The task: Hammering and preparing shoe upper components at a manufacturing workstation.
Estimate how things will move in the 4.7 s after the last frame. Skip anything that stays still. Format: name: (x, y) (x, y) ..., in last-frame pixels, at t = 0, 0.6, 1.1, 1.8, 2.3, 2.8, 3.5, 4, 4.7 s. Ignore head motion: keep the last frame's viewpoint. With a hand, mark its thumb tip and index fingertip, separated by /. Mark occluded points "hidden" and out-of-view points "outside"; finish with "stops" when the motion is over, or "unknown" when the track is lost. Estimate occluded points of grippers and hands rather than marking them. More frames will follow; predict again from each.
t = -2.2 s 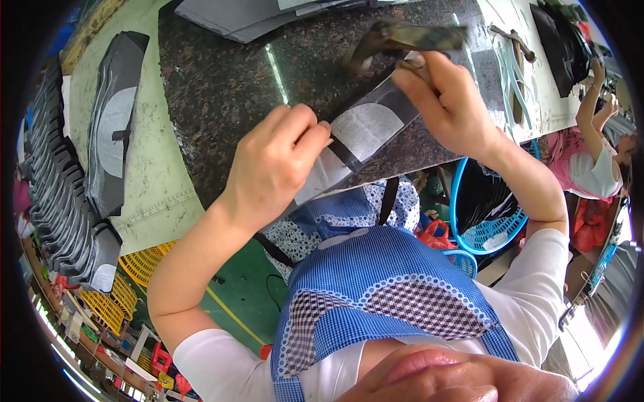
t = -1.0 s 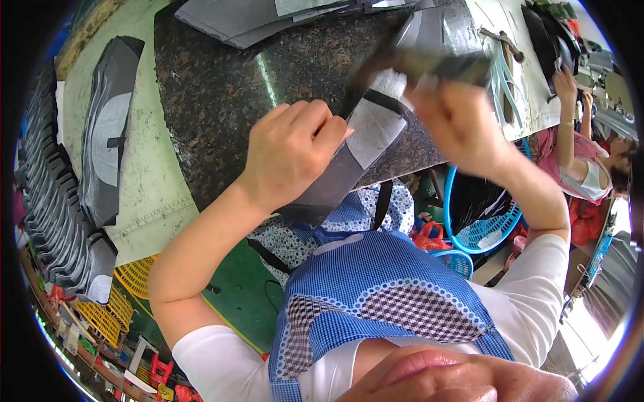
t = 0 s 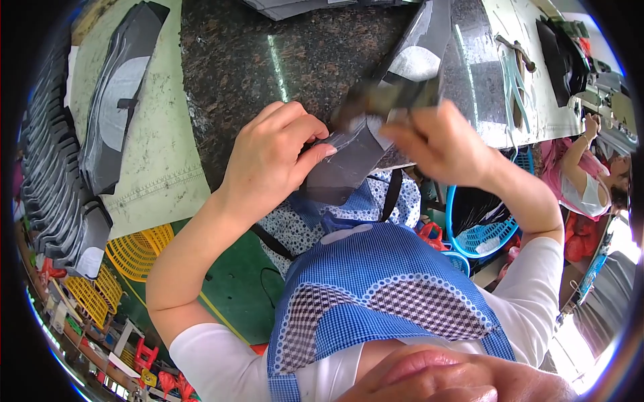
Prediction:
metal hammer with wooden handle: (397, 109) (393, 122) (432, 80) (506, 79) (500, 76) (390, 61) (377, 104) (474, 98) (457, 76)
gray shoe upper with pale patch and long black strap: (401, 88) (399, 89) (399, 90) outside outside stops
gray shoe upper with pale patch and short black tab: (119, 98) (119, 98) (119, 98) (119, 98) (124, 98) (70, 173) (317, 158) (297, 154) (299, 152)
gray shoe upper with pale patch and short black tab: hidden hidden hidden hidden hidden hidden (97, 131) (102, 166) (112, 164)
left hand: (324, 151)/(314, 138) (320, 159)/(306, 156) (338, 152)/(331, 123) (378, 8)/outside (137, 88)/(106, 83) (69, 162)/(73, 167) (115, 88)/(96, 85) (374, 80)/(328, 83) (110, 128)/(95, 134)
right hand: (390, 143)/(388, 118) (385, 159)/(373, 136) (419, 110)/(425, 108) (502, 77)/(489, 89) (497, 75)/(488, 77) (372, 96)/(372, 69) (338, 136)/(341, 106) (464, 106)/(456, 101) (461, 80)/(463, 64)

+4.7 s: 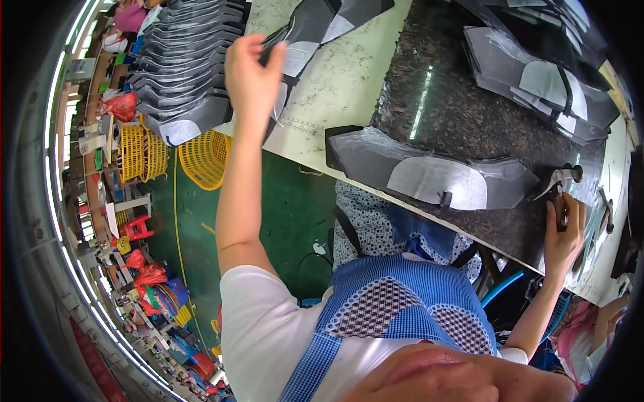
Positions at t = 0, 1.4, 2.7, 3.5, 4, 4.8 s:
metal hammer with wooden handle: (560, 201) (560, 181) (560, 181) (561, 200) (574, 209) (568, 202)
gray shoe upper with pale patch and short black tab: (438, 181) (438, 181) (448, 192) (460, 189) (471, 201) (485, 206)
gray shoe upper with pale patch and short black tab: (287, 75) (327, 64) (337, 65) stops
left hand: (299, 48)/(280, 41) (334, 47)/(327, 34) (379, 151)/(359, 147) (514, 175)/(504, 164) (517, 175)/(521, 161) (503, 185)/(515, 175)
right hand: (560, 206)/(569, 195) (398, 130)/(407, 122) (519, 181)/(528, 185) (559, 223)/(571, 213) (560, 223)/(563, 212) (546, 208)/(555, 202)

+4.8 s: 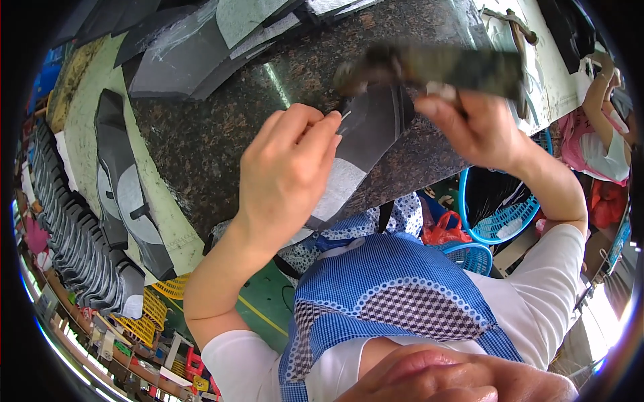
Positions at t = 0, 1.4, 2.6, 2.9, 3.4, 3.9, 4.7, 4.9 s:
metal hammer with wooden handle: (435, 84) (408, 134) (391, 106) (388, 103) (384, 169) (369, 179) (378, 153) (362, 158)
gray shoe upper with pale patch and short black tab: (334, 183) (348, 167) (352, 169) (354, 150) (370, 133) (369, 126) (367, 137) (363, 133)
left hand: (336, 141)/(337, 120) (325, 159)/(327, 141) (320, 184)/(313, 184) (317, 172)/(310, 157) (316, 164)/(306, 163) (312, 178)/(308, 176) (298, 207)/(293, 195) (296, 207)/(287, 200)
right hand: (412, 115)/(420, 95) (410, 140)/(412, 118) (397, 155)/(399, 146) (393, 147)/(407, 134) (389, 168)/(403, 150) (384, 177)/(399, 155) (371, 182)/(381, 168) (366, 195)/(368, 181)

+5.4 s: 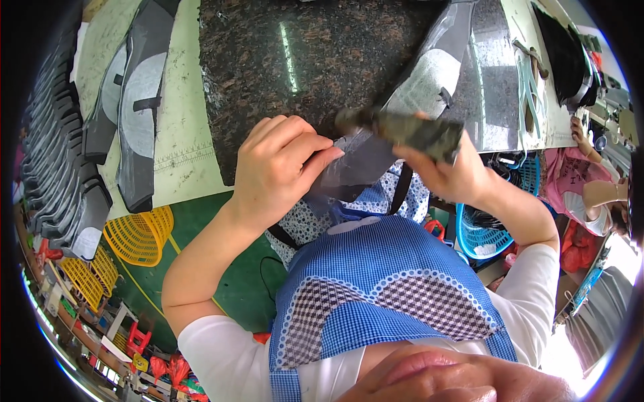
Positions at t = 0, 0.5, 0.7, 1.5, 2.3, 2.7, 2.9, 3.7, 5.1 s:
metal hammer with wooden handle: (408, 135) (527, 70) (525, 82) (519, 78) (480, 101) (470, 79) (466, 117) (460, 128) (468, 69)
gray shoe upper with pale patch and short black tab: (423, 92) (430, 83) (442, 61) outside stops
gray shoe upper with pale patch and short black tab: (141, 103) (141, 103) (141, 103) (147, 104) (353, 137) (373, 134) (360, 136) (363, 147) (406, 97)
left hand: (335, 153)/(323, 149) (403, 125)/(414, 78) (436, 101)/(473, 44) (157, 94)/(133, 90) (408, 86)/(404, 69) (397, 88)/(409, 77) (383, 97)/(393, 81) (372, 114)/(375, 100) (362, 102)/(362, 93)
right hand: (406, 158)/(406, 143) (521, 72)/(504, 85) (520, 83)/(501, 89) (511, 80)/(497, 82) (481, 118)/(482, 103) (470, 103)/(479, 94) (460, 124)/(469, 112) (450, 129)/(456, 107) (448, 86)/(453, 76)

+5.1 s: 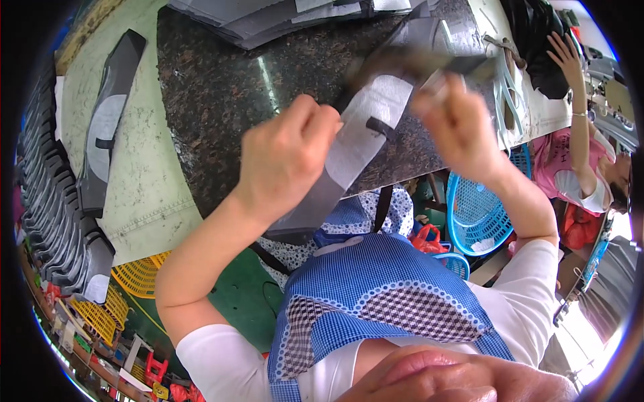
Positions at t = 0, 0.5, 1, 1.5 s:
metal hammer with wooden handle: (431, 82) (421, 64) (396, 74) (373, 116)
gray shoe upper with pale patch and short black tab: (367, 126) (374, 112) (372, 110) (369, 105)
left hand: (326, 135)/(324, 127) (329, 130)/(328, 121) (309, 155)/(309, 140) (296, 180)/(287, 162)
right hand: (411, 105)/(416, 93) (405, 102)/(422, 94) (386, 124)/(398, 109) (366, 168)/(368, 150)

